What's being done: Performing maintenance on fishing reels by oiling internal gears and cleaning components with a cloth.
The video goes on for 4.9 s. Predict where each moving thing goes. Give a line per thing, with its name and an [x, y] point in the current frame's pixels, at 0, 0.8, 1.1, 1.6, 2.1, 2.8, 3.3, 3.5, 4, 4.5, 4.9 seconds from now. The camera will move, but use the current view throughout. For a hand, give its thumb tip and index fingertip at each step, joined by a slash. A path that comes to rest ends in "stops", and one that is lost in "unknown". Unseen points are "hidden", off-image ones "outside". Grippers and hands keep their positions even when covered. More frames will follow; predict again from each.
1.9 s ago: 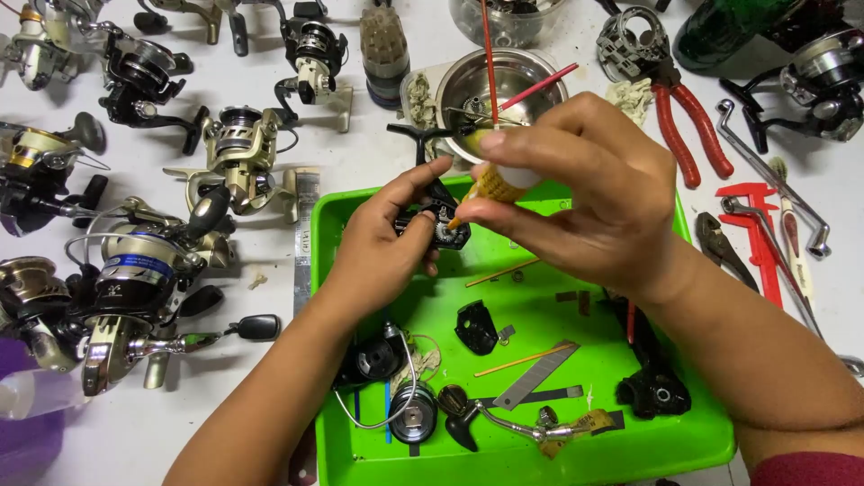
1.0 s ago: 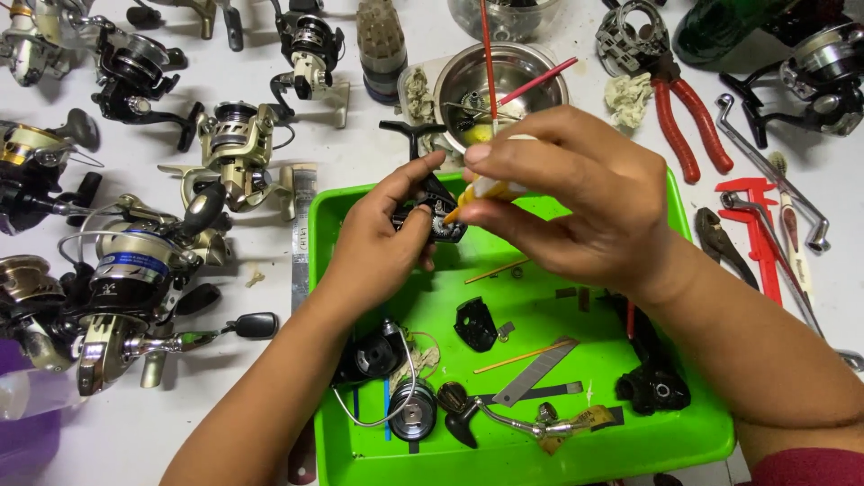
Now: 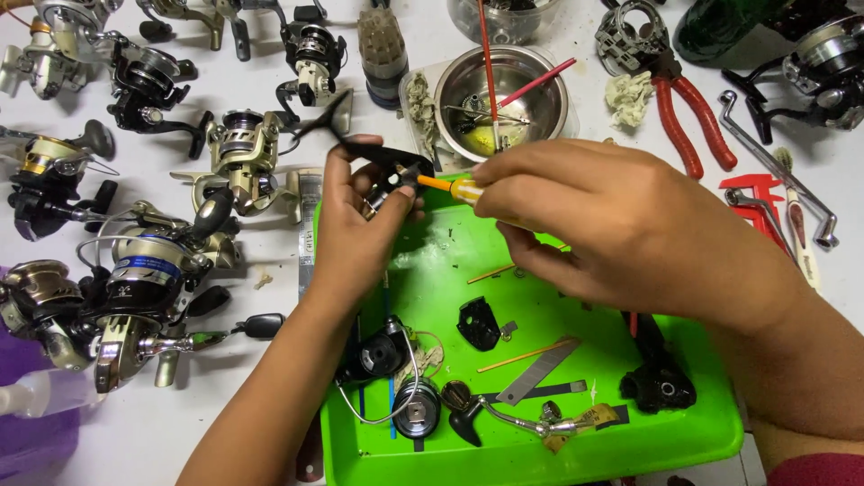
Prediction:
black fishing reel body: [389, 169] [356, 168] [357, 167] [360, 169] [384, 181] [401, 193] [417, 198] [423, 202] [444, 217] [469, 243] [461, 251]
yellow and orange screwdriver: [462, 189] [447, 197] [449, 200] [451, 204] [481, 159] outside [682, 27] [671, 74] [666, 132] [657, 140] [649, 147]
left hand: [405, 188]/[379, 148] [358, 155]/[386, 139] [357, 154]/[385, 141] [359, 157]/[389, 148] [368, 151]/[408, 151] [407, 216]/[398, 199] [420, 218]/[420, 199] [428, 217]/[432, 198] [443, 248]/[454, 180] [473, 293]/[482, 194] [465, 290]/[468, 193]
right hand: [504, 228]/[489, 211] [485, 211]/[438, 193] [484, 214]/[440, 196] [475, 227]/[441, 200] [516, 184]/[493, 163] [631, 29]/outside [712, 57]/[680, 10] [720, 105]/[674, 64] [656, 159]/[661, 134] [561, 185]/[542, 146] [481, 234]/[465, 233]

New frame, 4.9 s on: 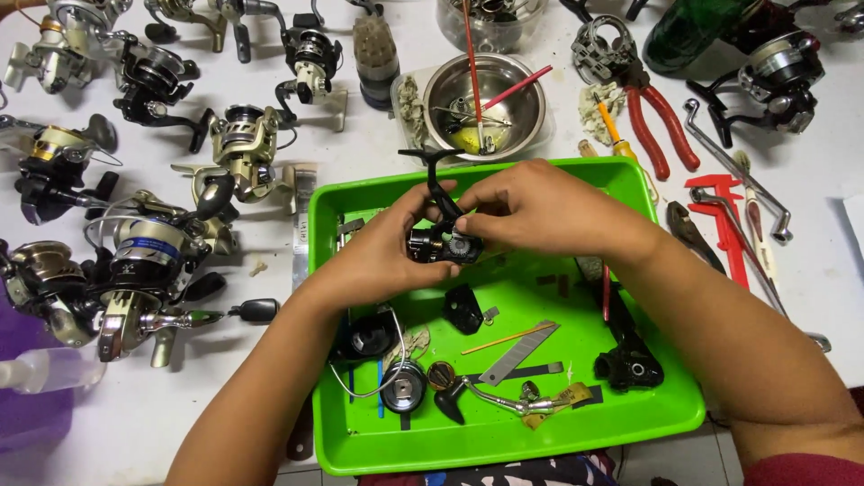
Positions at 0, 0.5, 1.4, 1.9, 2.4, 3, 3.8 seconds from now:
black fishing reel body: [448, 236] [462, 214] [454, 213] [424, 182] [424, 184] [422, 182] [440, 211]
thin wooden stick: [499, 255] [499, 255] [499, 255] [499, 255] [470, 266] [476, 233] [487, 168]
left hand: [452, 272]/[455, 184] [455, 246]/[443, 205] [447, 245]/[441, 179] [425, 215]/[405, 163] [425, 218]/[407, 166] [425, 215]/[405, 165] [445, 239]/[434, 193]
right hand: [466, 218]/[451, 219] [477, 200]/[461, 198] [470, 198]/[451, 194] [502, 255]/[506, 250] [493, 264]/[502, 258] [495, 242]/[492, 225] [465, 191]/[471, 171]

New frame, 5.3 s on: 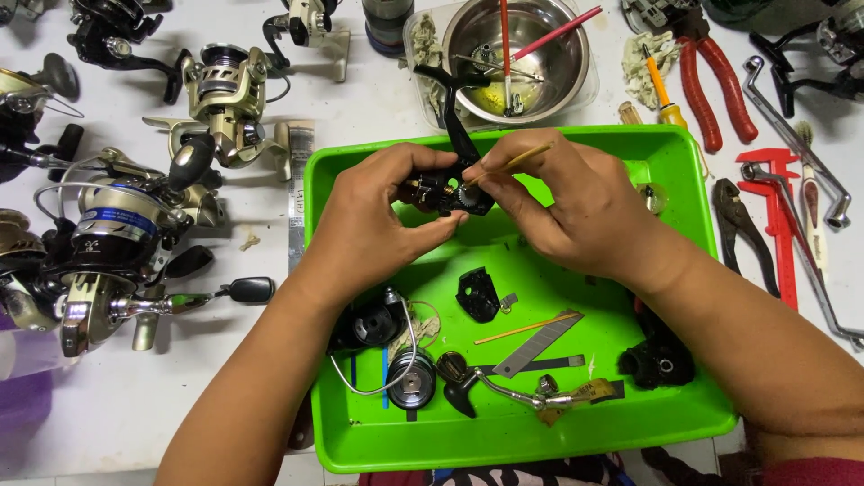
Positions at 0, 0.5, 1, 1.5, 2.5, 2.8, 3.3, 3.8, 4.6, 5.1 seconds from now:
thin wooden stick: [518, 159] [515, 170] [513, 179] [518, 175] [516, 177] [511, 185] [515, 183] [513, 188] [525, 169] [548, 133]
right hand: [486, 184]/[493, 161] [482, 192]/[489, 169] [478, 203]/[489, 178] [485, 192]/[489, 173] [487, 189]/[492, 172] [482, 201]/[487, 185] [487, 201]/[492, 182] [483, 205]/[488, 190] [490, 183]/[495, 168] [541, 135]/[562, 116]

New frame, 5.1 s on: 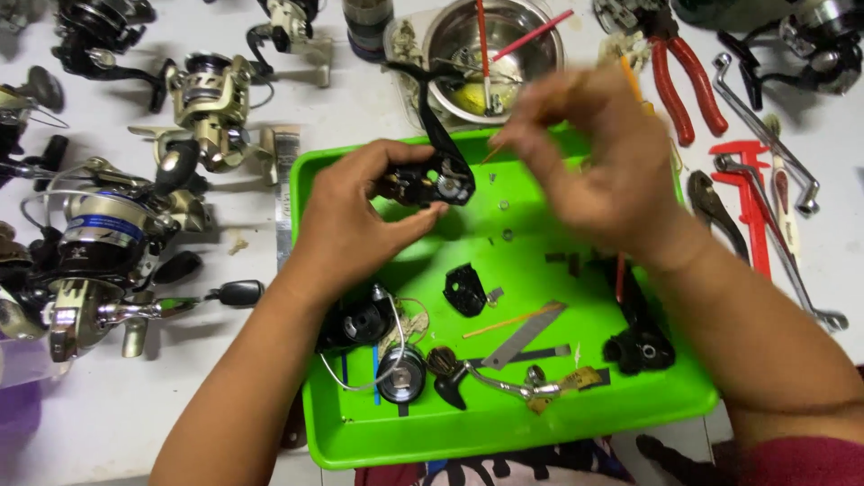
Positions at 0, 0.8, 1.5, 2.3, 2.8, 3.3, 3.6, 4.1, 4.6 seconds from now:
black fishing reel body: [443, 175] [429, 165] [408, 154] [408, 149] [412, 154] [416, 158] [416, 159] [418, 160] [424, 164]
thin wooden stick: [520, 128] [549, 250] stops
left hand: [445, 211]/[430, 158] [432, 196]/[411, 148] [414, 185]/[391, 139] [415, 190]/[386, 131] [419, 192]/[392, 134] [418, 197]/[395, 139] stops
right hand: [513, 130]/[531, 111] [754, 72]/[773, 115] [671, 20]/[658, 26] [636, 95]/[635, 64] [651, 92]/[652, 62] [651, 94]/[651, 62] [645, 97]/[645, 65] [639, 100]/[635, 73] [637, 99]/[632, 77]

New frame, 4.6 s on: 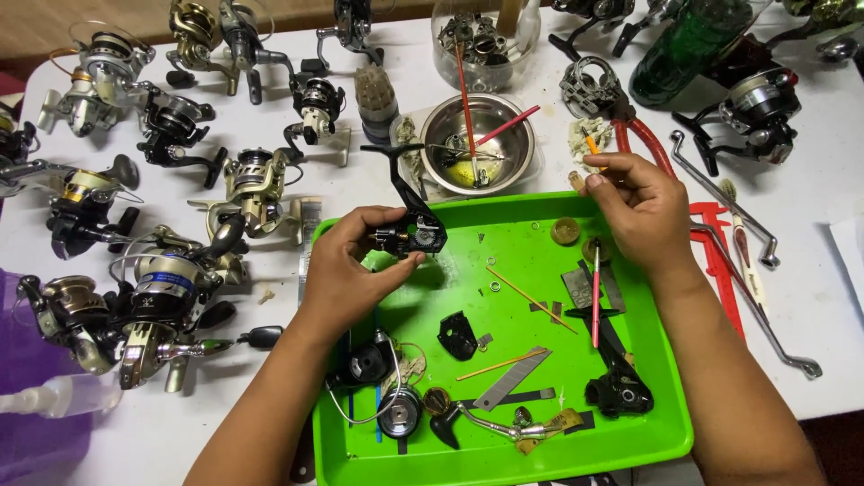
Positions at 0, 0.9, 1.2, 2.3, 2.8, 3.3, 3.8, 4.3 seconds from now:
left hand: [417, 258]/[399, 214] [423, 257]/[406, 217] [426, 260]/[410, 218] [421, 256]/[398, 219] [410, 268]/[377, 236] [411, 271]/[382, 239] [410, 271]/[385, 238] [408, 279]/[396, 244]
right hand: [591, 176]/[585, 159] [588, 182]/[585, 163] [586, 184]/[584, 165] [597, 187]/[623, 126] [582, 194]/[599, 139] [581, 193]/[594, 142] stops

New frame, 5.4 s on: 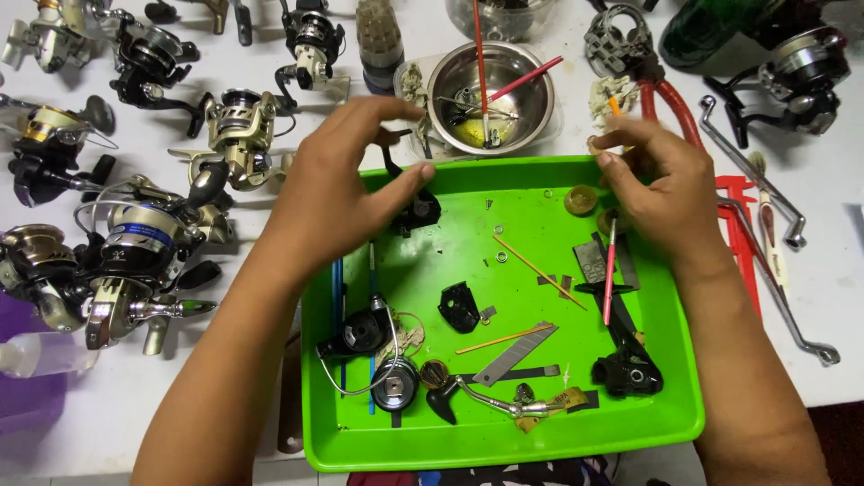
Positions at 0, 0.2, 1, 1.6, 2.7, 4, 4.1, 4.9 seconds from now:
small metal reel part: hidden hidden hidden hidden [501, 61] [487, 85] [486, 82] [476, 79]
left hand: [429, 170]/[418, 121] [441, 108]/[441, 81] [414, 78]/[426, 53] [400, 79]/[413, 63] [491, 71]/[506, 53] [482, 87]/[501, 70] [480, 84]/[497, 64] [476, 82]/[485, 40]
right hand: [604, 156]/[604, 126] [585, 172]/[593, 182] [513, 121]/[520, 115] [500, 132]/[509, 121] [509, 58]/[510, 59] [627, 207]/[587, 208] [641, 230]/[620, 238] [510, 80]/[519, 76]

